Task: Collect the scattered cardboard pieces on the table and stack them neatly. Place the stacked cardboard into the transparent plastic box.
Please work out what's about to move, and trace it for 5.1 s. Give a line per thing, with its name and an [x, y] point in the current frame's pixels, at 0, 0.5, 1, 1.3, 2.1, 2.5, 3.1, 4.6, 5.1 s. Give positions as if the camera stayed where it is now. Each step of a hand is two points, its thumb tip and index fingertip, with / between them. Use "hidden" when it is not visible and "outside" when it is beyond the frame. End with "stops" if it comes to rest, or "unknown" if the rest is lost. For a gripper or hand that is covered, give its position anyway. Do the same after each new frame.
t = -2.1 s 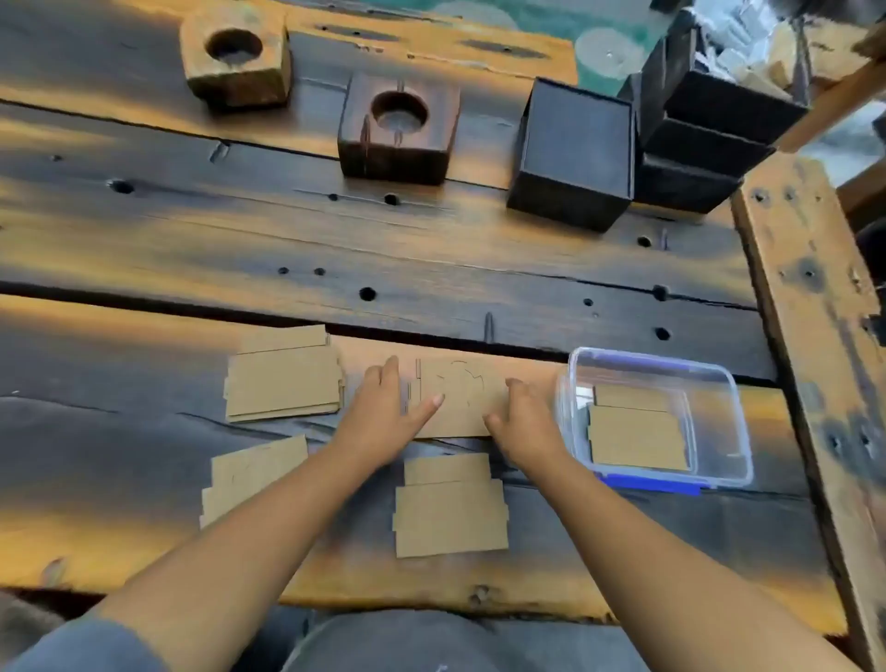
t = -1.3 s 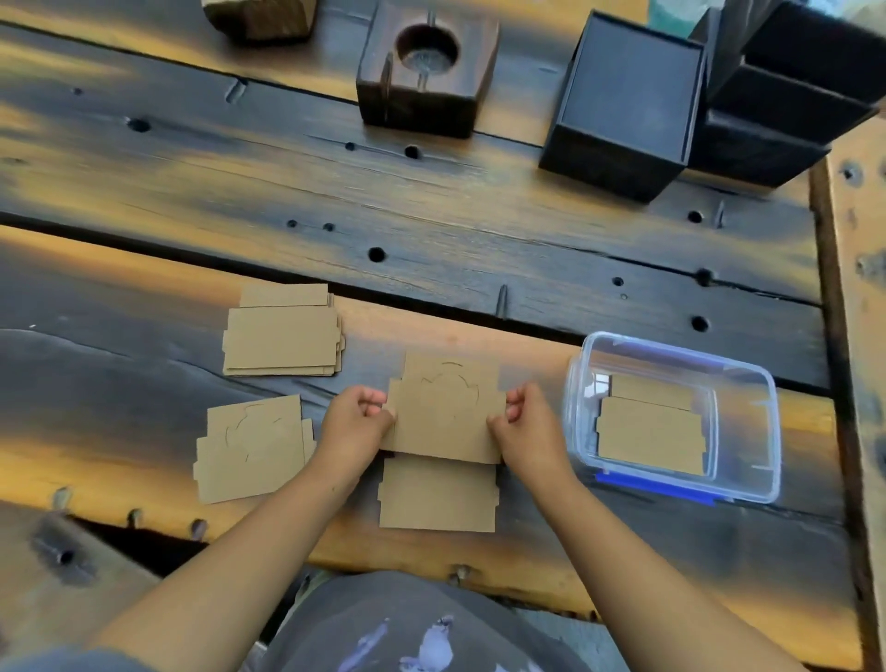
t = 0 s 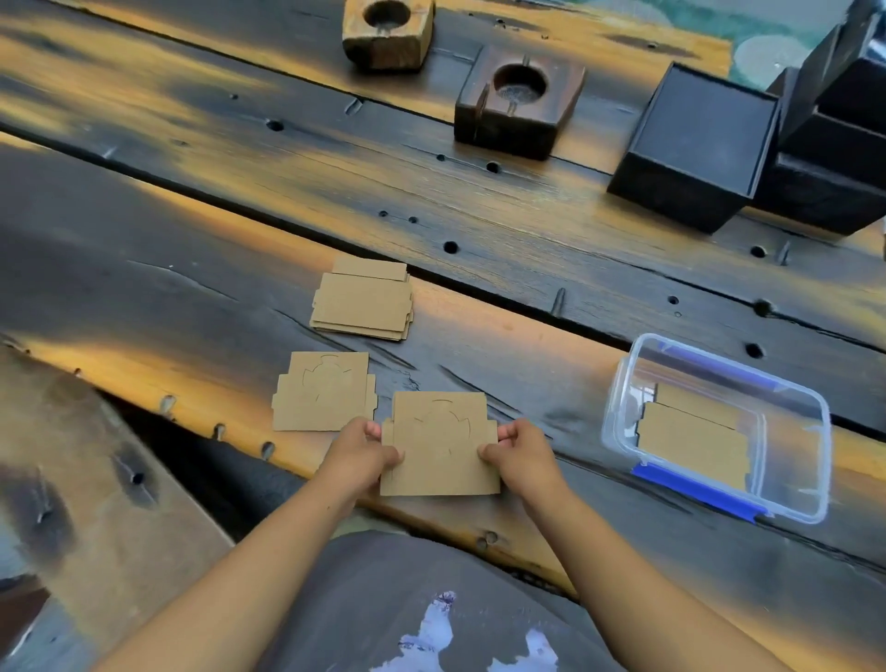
brown cardboard piece with die-cut pattern: [439, 443] [308, 380] [303, 381] [304, 376] [347, 281] [354, 284] [462, 324] [730, 436] [720, 439]
left hand: [399, 452]/[386, 443] [277, 393]/[279, 387] [274, 402]/[285, 394] [278, 388]/[272, 382] [326, 292]/[320, 284] [336, 296]/[328, 293] [441, 323]/[426, 318] [683, 434]/[658, 402] [689, 449]/[656, 413]
right hand: [482, 449]/[494, 442] [374, 392]/[373, 390] [370, 392]/[369, 388] [365, 388]/[374, 382] [402, 301]/[408, 291] [389, 297]/[411, 300] [497, 347]/[514, 355] [740, 449]/[743, 441] [710, 441]/[728, 444]

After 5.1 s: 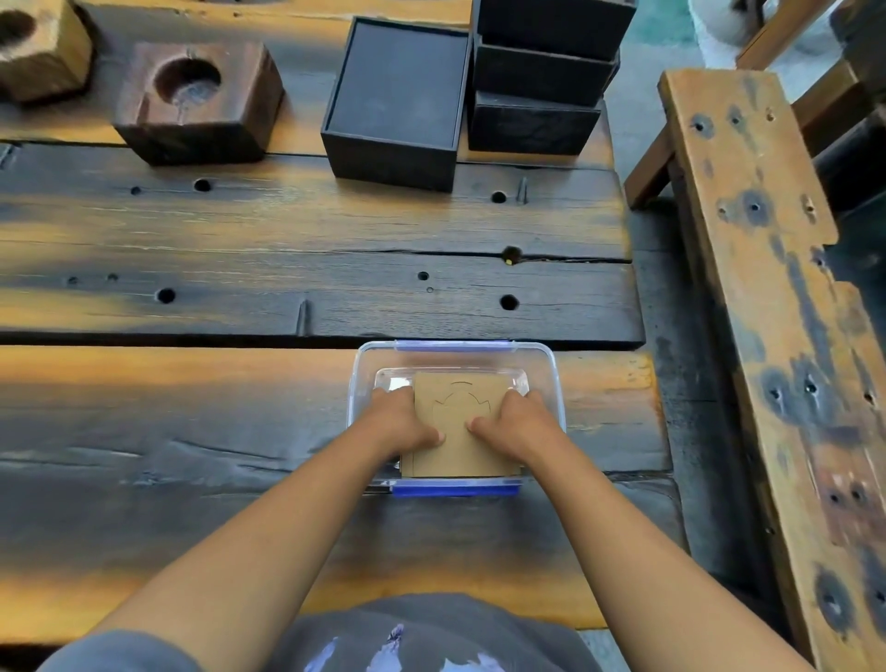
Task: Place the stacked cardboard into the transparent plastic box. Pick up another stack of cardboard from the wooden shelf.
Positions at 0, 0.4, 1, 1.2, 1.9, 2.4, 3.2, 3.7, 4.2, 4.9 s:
brown cardboard piece with die-cut pattern: [458, 423] [458, 426] [458, 429] [457, 441] [448, 471] stops
left hand: [445, 437]/[420, 406] [445, 436]/[416, 414] [422, 439]/[407, 400] [425, 427]/[425, 385] outside unknown
right hand: [468, 419]/[501, 408] [473, 419]/[502, 403] [485, 436]/[513, 415] [503, 461]/[526, 440] outside unknown

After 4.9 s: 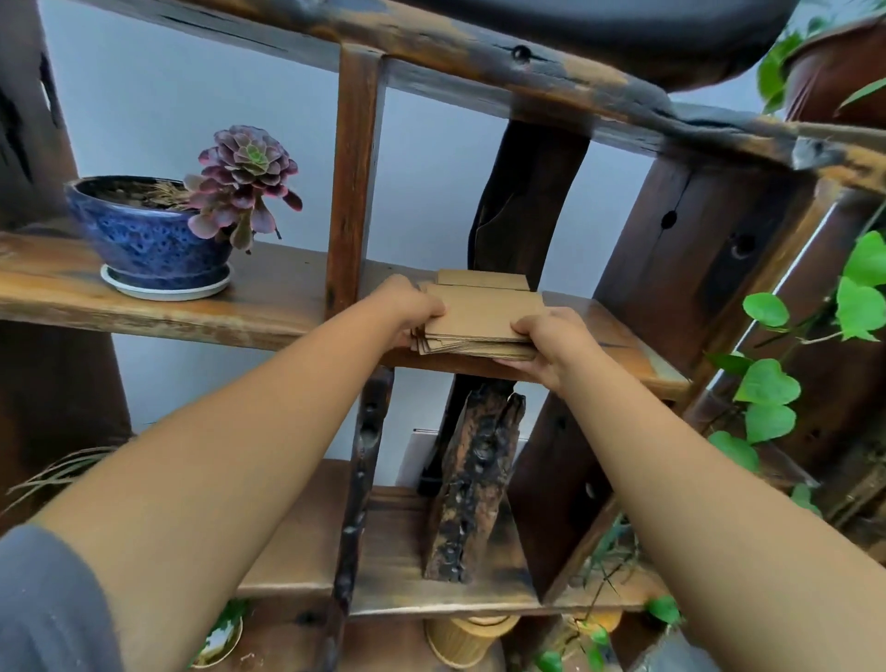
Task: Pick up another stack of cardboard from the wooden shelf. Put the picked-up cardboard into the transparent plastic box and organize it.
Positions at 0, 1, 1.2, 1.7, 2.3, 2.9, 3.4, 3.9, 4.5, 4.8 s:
thick stack of brown cardboard: [478, 314] outside hidden hidden hidden hidden hidden hidden hidden hidden
left hand: [451, 308]/[428, 303] outside unknown

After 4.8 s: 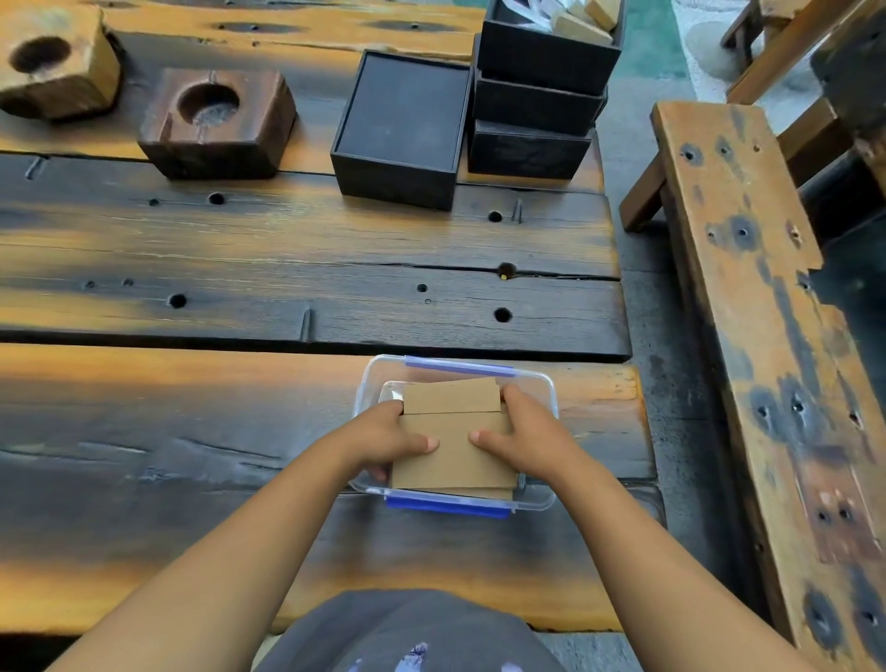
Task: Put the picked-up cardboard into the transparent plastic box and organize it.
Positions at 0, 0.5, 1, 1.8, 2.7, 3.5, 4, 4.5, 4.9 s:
thick stack of brown cardboard: [453, 436] [456, 438] [456, 437] [453, 459] [437, 485] [442, 473] [432, 496] [434, 444] [438, 452]
transparent plastic box with blue clips: [454, 432] [458, 436] [462, 441] [460, 457] [443, 481] [443, 473] [442, 487] [435, 440] [435, 443]
left hand: [439, 443]/[424, 422] [439, 417]/[437, 405] [445, 402]/[425, 407] [436, 468]/[430, 438] [425, 489]/[413, 467] [430, 483]/[404, 459] [427, 492]/[415, 466] [425, 447]/[412, 433] [406, 474]/[404, 452]
right hand: [470, 432]/[485, 396] [485, 416]/[499, 404] [492, 408]/[493, 408] [476, 469]/[488, 418] [455, 485]/[478, 458] [461, 445]/[472, 447] [445, 505]/[462, 480] [445, 435]/[460, 428] [454, 456]/[484, 427]

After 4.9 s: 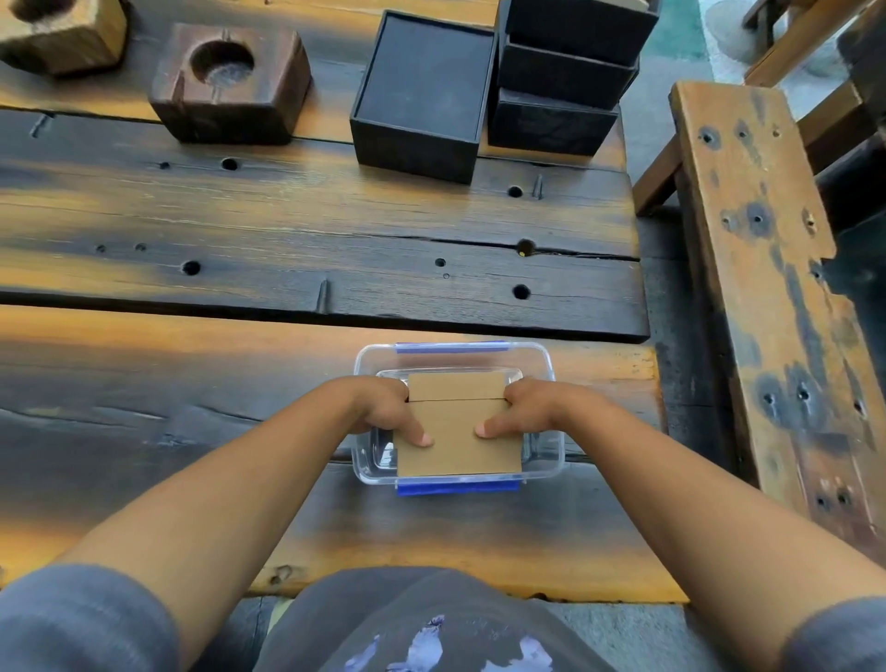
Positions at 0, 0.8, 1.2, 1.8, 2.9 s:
thick stack of brown cardboard: [457, 425] [458, 430] [455, 429] [458, 432] [456, 395]
transparent plastic box with blue clips: [457, 416] [455, 422] [454, 420] [454, 424] [455, 387]
left hand: [427, 445]/[423, 425] [443, 449]/[419, 434] [436, 449]/[411, 412] [438, 448]/[409, 420] [455, 395]/[401, 381]
right hand: [474, 429]/[501, 403] [465, 431]/[498, 411] [457, 433]/[495, 414] [472, 442]/[506, 421] [466, 412]/[505, 398]

